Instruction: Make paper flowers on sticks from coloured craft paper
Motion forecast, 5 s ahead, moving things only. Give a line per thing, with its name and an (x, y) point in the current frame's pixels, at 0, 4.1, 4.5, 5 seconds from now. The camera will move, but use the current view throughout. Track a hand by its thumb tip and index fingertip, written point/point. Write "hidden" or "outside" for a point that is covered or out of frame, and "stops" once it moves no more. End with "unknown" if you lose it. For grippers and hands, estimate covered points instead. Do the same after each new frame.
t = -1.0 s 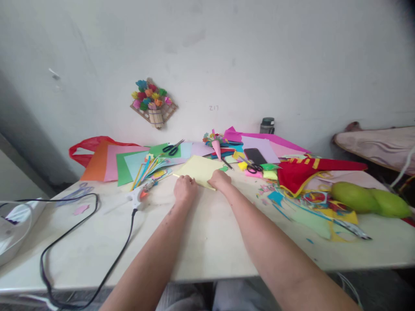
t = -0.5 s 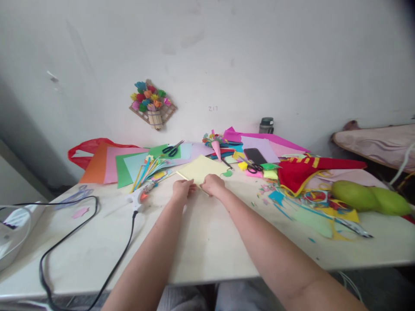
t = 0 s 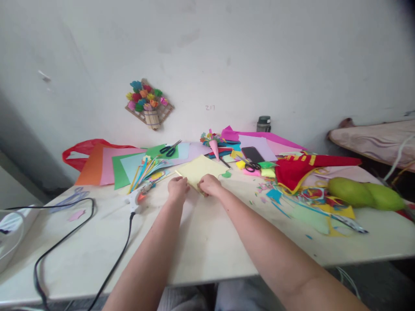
pale yellow paper sheet with rolled edge: (200, 169) (195, 173) (192, 174) (192, 172)
left hand: (186, 178)/(184, 177) (138, 191)/(140, 183) (127, 200)/(131, 189) (191, 184)/(189, 177)
right hand: (201, 188)/(200, 191) (210, 159)/(211, 159) (193, 174)/(186, 171) (192, 161)/(191, 158)

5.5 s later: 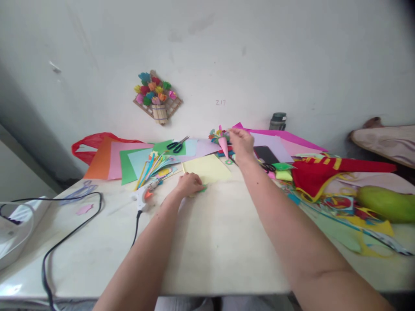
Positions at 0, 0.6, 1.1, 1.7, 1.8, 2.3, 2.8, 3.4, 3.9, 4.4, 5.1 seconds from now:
pale yellow paper sheet with rolled edge: (206, 169) (204, 166) (205, 167) (204, 165) (204, 165) (206, 171) (206, 171) (206, 171) (206, 171) (206, 171) (199, 176)
small green paper cutout: (202, 189) (202, 189) (199, 194) (205, 181) (207, 177) (231, 157) (234, 160) stops
white hot glue gun: (143, 197) (143, 197) (143, 197) (143, 197) (143, 197) (143, 197) (143, 197) (141, 196) (148, 176) (182, 153) (206, 152)
left hand: (205, 187)/(201, 186) (202, 184)/(201, 181) (200, 178)/(197, 175) (205, 181)/(202, 179) (204, 180)/(201, 176) (202, 174)/(200, 175) (185, 160)/(179, 169) (134, 164)/(132, 168) unknown

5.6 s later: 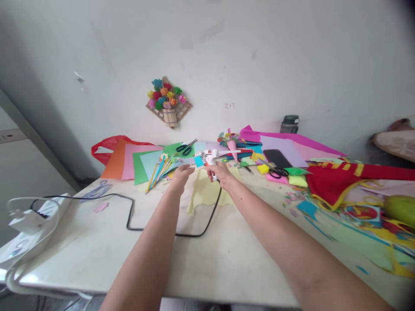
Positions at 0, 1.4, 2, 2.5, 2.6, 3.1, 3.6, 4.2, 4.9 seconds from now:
white hot glue gun: (211, 158) (213, 155) (216, 164) stops
small blue paper scrap: (199, 161) (171, 177) (171, 177) (168, 178) (165, 179) (168, 179) stops
left hand: (195, 170)/(192, 168) (197, 175)/(193, 178) (192, 179)/(193, 181) (189, 174)/(189, 176) (183, 175)/(183, 175) (184, 174)/(183, 174) (193, 180)/(192, 181) stops
right hand: (204, 167)/(208, 168) (207, 165)/(208, 164) (210, 170)/(211, 172) (208, 170)/(211, 173) (208, 170)/(211, 173) (208, 171)/(211, 173) (207, 170)/(210, 173) (210, 170)/(213, 173) (210, 171)/(216, 174)

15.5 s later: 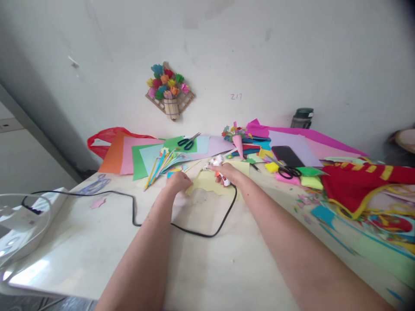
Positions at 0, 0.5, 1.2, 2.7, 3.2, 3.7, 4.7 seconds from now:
white hot glue gun: (217, 162) (214, 164) (215, 164) (210, 167) stops
right hand: (208, 165)/(215, 173) (206, 168)/(215, 175) (206, 167)/(215, 175) (203, 171)/(210, 177) (203, 170)/(212, 178) (203, 170)/(212, 179) (202, 172)/(211, 181)

